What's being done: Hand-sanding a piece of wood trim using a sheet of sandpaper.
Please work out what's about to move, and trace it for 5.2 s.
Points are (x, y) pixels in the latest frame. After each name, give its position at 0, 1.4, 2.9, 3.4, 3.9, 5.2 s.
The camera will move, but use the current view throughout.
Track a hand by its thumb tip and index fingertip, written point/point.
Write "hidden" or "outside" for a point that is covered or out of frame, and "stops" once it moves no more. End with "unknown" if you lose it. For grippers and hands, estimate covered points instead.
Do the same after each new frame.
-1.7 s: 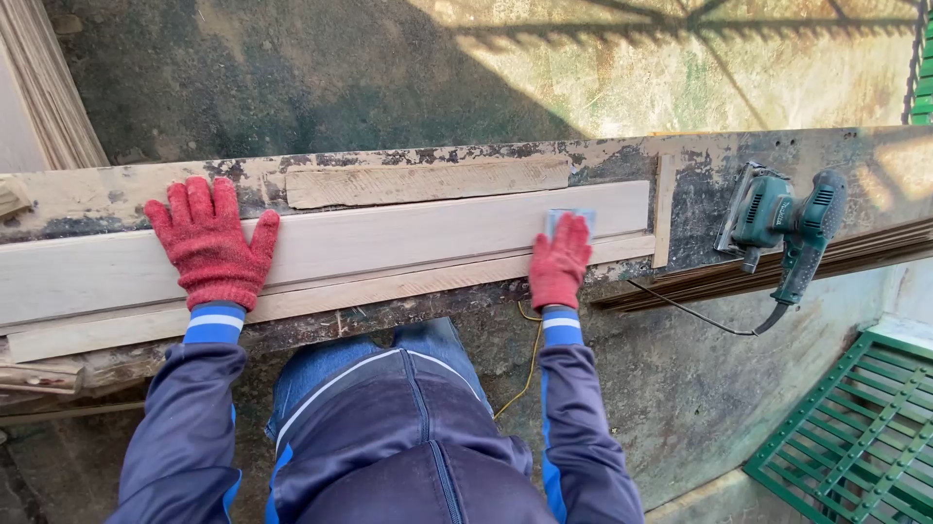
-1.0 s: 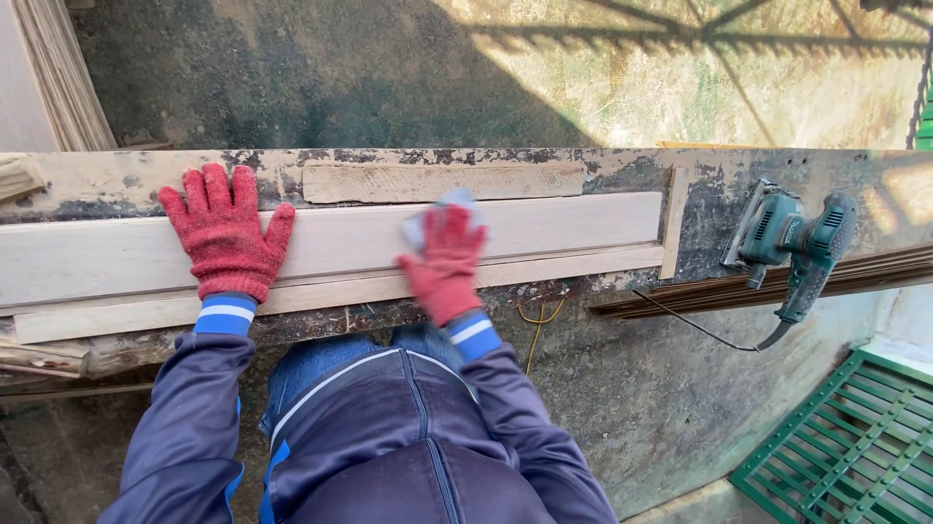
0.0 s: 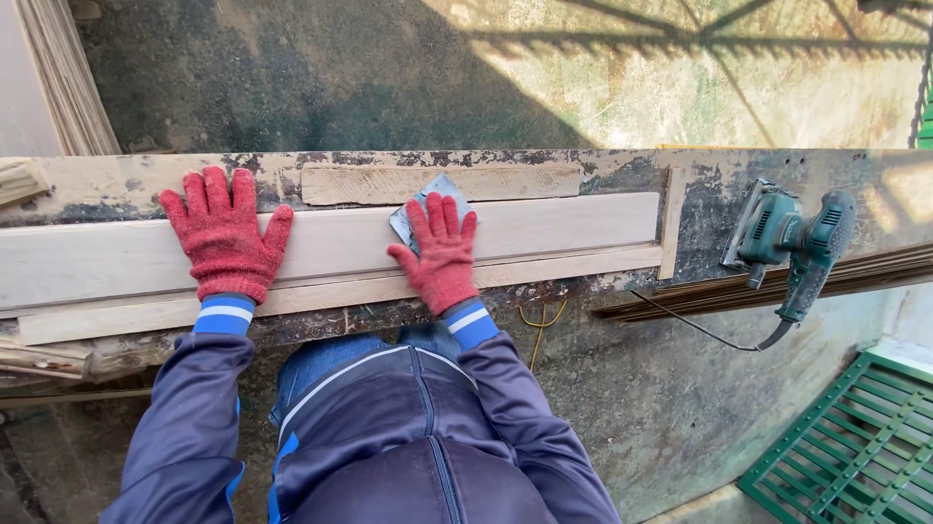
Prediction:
blue-grey sandpaper sheet: (429, 213) (572, 227) (630, 228) (580, 249) (571, 260) (644, 217)
long pale wood trim board: (332, 246) (383, 245) (421, 238) stops
left hand: (289, 209)/(239, 172) (398, 203)/(358, 165) stops
right hand: (387, 250)/(412, 201) (548, 240)/(564, 215) (610, 244)/(632, 218) (554, 269)/(579, 235) (558, 285)/(570, 248) (661, 235)/(652, 207)

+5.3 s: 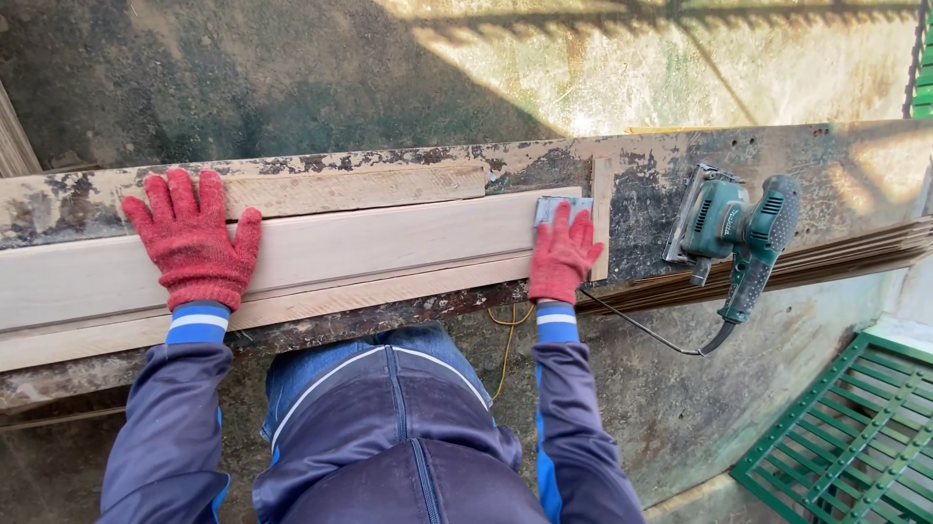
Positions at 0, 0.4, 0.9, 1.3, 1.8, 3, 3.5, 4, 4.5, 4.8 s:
blue-grey sandpaper sheet: (563, 215) (552, 205) (552, 207) (557, 204) (527, 209) (483, 247) (381, 268) (399, 262) (534, 241) (421, 260)
long pale wood trim board: (294, 255) (295, 252) (294, 251) (295, 254) (294, 248) (256, 259) (247, 260) (256, 258) (278, 257) (281, 254)
right hand: (534, 226)/(557, 203) (518, 221)/(547, 194) (522, 223)/(548, 197) (531, 219)/(552, 191) (500, 233)/(525, 199) (482, 255)/(482, 224) (384, 273)/(379, 254) (402, 266)/(399, 246) (532, 243)/(530, 224) (433, 258)/(423, 246)

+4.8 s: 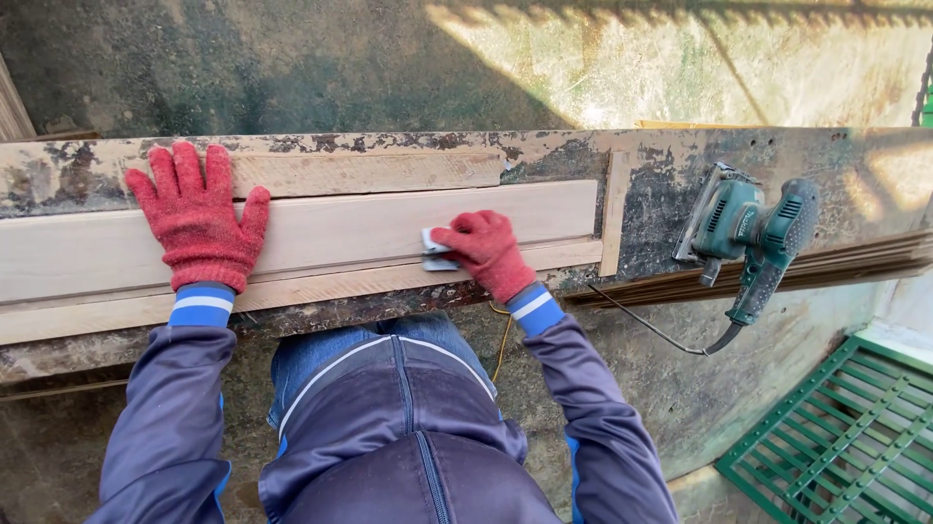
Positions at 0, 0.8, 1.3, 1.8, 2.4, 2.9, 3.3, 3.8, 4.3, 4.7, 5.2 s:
blue-grey sandpaper sheet: (439, 249) (524, 235) (403, 248) (554, 228) (567, 215) (498, 223) (545, 228) (495, 224) (448, 221) (573, 206) (527, 226)
right hand: (450, 247)/(441, 235) (526, 230)/(527, 219) (413, 239)/(405, 227) (550, 221)/(557, 207) (538, 239)/(567, 202) (480, 237)/(480, 224) (514, 236)/(517, 225) (486, 237)/(487, 224) (433, 241)/(449, 214) (538, 206)/(548, 196) (502, 237)/(513, 225)

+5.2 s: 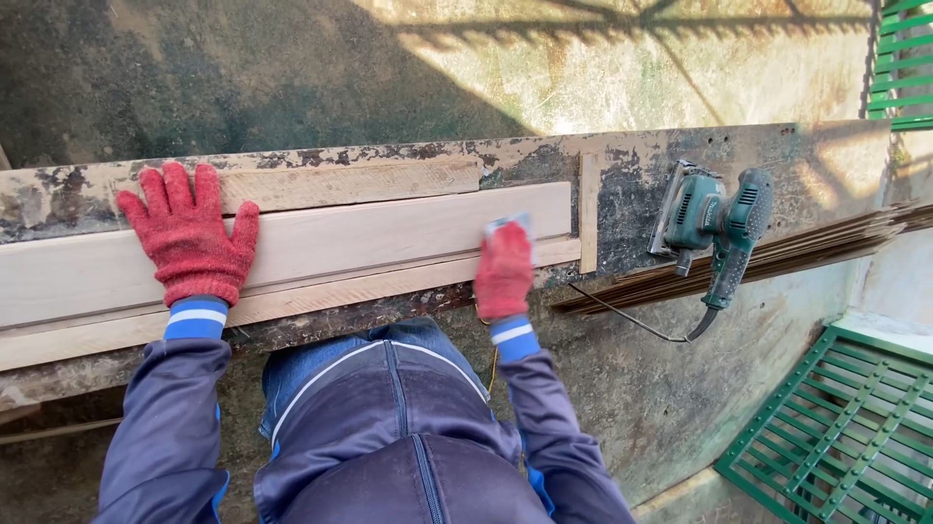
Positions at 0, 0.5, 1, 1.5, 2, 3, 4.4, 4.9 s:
blue-grey sandpaper sheet: (507, 233) (482, 248) (532, 236) (490, 242) (493, 217) (529, 215) (354, 224) (366, 199)
long pale wood trim board: (289, 247) (287, 249) (290, 252) (294, 250) (292, 250) (290, 248) (225, 242) (187, 258)
left hand: (254, 206)/(202, 165) (255, 205)/(205, 166) (255, 208)/(206, 167) (257, 208)/(208, 166) (257, 203)/(207, 164) (256, 206)/(206, 166) outside unknown
right hand: (484, 244)/(494, 232) (468, 259)/(481, 242) (501, 239)/(516, 232) (460, 247)/(470, 233) (471, 243)/(478, 213) (505, 232)/(523, 203) (335, 242)/(352, 211) (343, 226)/(354, 195)

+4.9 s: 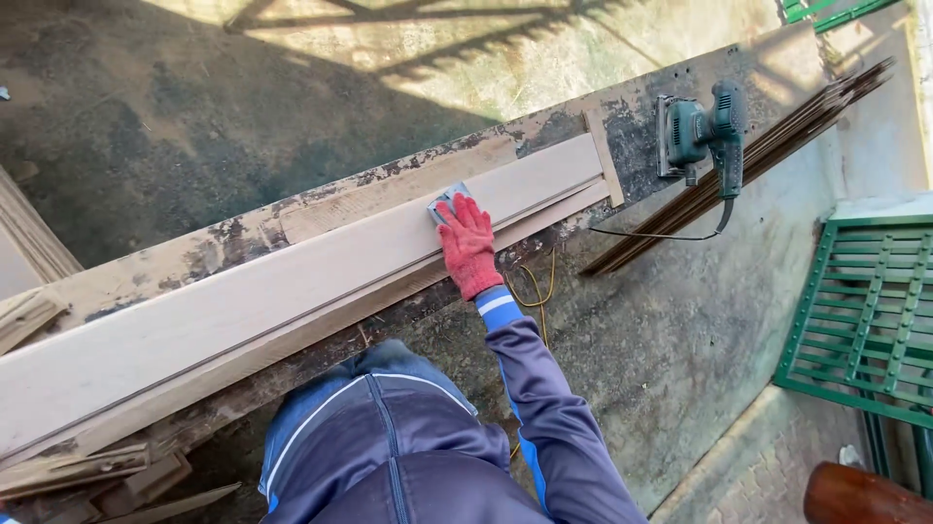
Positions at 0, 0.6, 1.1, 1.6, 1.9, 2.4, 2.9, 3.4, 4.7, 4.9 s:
blue-grey sandpaper sheet: (449, 204) (447, 212) outside outside (148, 385) outside outside outside outside (74, 406)
long pale wood trim board: (325, 290) (308, 306) (194, 433) (137, 462) (92, 470) (85, 491) (113, 465) (113, 465) (136, 456) (149, 439)
right hand: (438, 229)/(436, 205) (438, 231)/(444, 195) outside outside (128, 415)/(124, 352) outside outside outside outside (74, 458)/(51, 398)

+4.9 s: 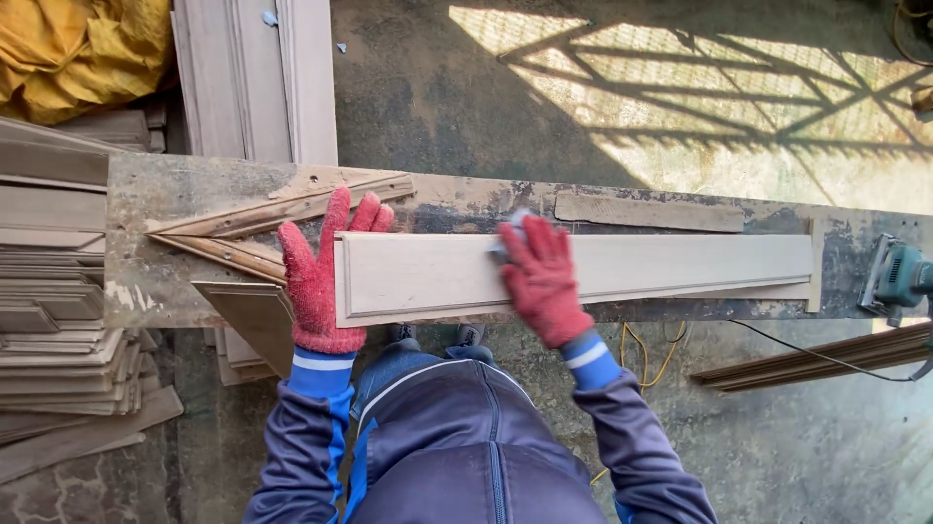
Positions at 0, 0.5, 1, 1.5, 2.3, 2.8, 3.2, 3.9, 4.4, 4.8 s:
blue-grey sandpaper sheet: (513, 237) (428, 244) (364, 262) (541, 252) (353, 296) (342, 269) (344, 265) (365, 268) (441, 252) (466, 263)
long pale wood trim board: (586, 269) (601, 270) (575, 278) (577, 262) (575, 279) (578, 283) (578, 273) (572, 274) (573, 278) (569, 282)
right hand: (499, 269)/(497, 228) (420, 288)/(413, 239) (363, 309)/(354, 261) (515, 287)/(519, 248) (344, 344)/(329, 286) (337, 316)/(324, 258) (339, 319)/(328, 261) (366, 314)/(356, 259) (426, 289)/(429, 242) (452, 301)/(450, 254)

